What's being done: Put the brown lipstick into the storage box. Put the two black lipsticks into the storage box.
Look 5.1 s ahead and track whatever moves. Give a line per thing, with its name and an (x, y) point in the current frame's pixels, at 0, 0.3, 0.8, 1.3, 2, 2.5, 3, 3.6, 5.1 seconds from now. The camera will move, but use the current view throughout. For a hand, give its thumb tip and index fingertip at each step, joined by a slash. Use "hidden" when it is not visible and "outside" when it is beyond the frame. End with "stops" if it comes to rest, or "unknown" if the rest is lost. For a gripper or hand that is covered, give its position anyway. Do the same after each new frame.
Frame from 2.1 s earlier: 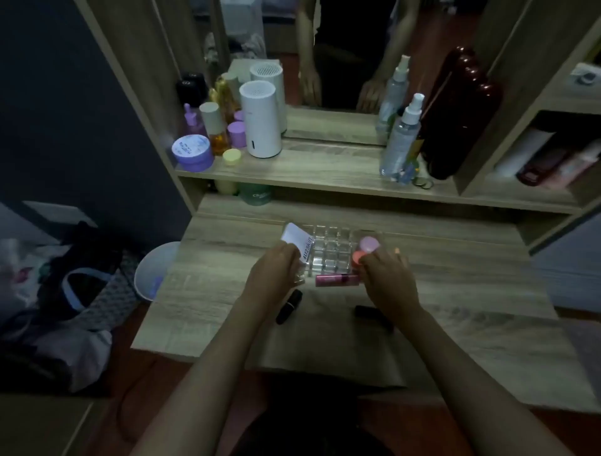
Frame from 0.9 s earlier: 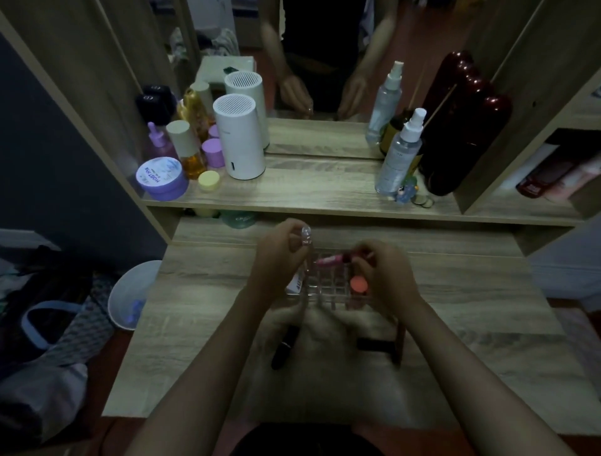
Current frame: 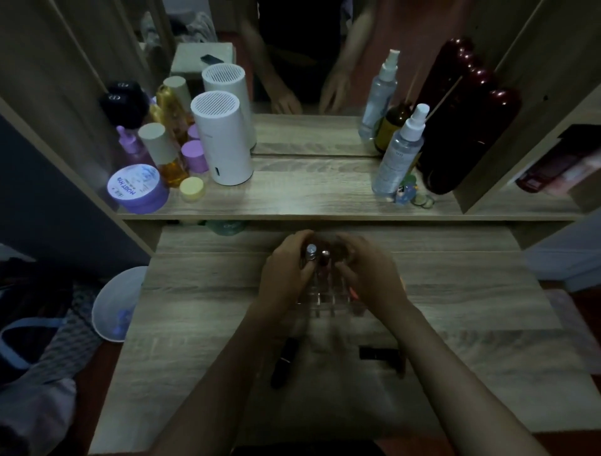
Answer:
brown lipstick: (402, 360) (402, 360) (424, 350) (392, 252) (348, 258) (348, 270) (348, 270) (348, 270) hidden
black lipstick: (285, 363) (285, 363) (285, 363) (285, 363) (284, 363) (282, 343) (291, 283) (301, 275) (314, 266)
black lipstick: (378, 354) (378, 354) (378, 354) (378, 354) (378, 354) (378, 354) (378, 355) (336, 280) (340, 273)
left hand: (313, 256)/(311, 231) (325, 267)/(321, 229) (331, 257)/(334, 246) (307, 282)/(288, 245) (294, 376)/(283, 355) (291, 355)/(288, 340) (301, 288)/(305, 272) (304, 282)/(305, 264) (322, 261)/(322, 246)
right hand: (340, 261)/(336, 234) (431, 315)/(436, 294) (408, 336)/(414, 314) (381, 242)/(391, 223) (350, 261)/(349, 246) (400, 335)/(394, 323) (392, 374)/(384, 350) (346, 288)/(342, 277) (352, 266)/(349, 261)

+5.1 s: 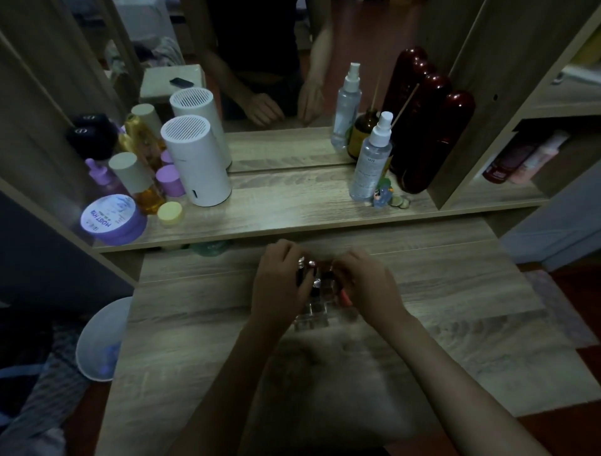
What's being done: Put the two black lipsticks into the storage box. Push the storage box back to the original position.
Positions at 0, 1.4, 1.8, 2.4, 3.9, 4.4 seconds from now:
black lipstick: (328, 281) (316, 284) (316, 284) (316, 284) (316, 284) (321, 285)
left hand: (309, 272)/(307, 257) (313, 268)/(319, 257) (314, 269)/(319, 253) (292, 300)/(288, 283) (239, 304)/(262, 296) (245, 297)/(273, 289)
right hand: (339, 273)/(335, 268) (329, 263)/(325, 248) (329, 261)/(328, 238) (318, 289)/(319, 278) (422, 301)/(395, 291) (421, 296)/(391, 288)

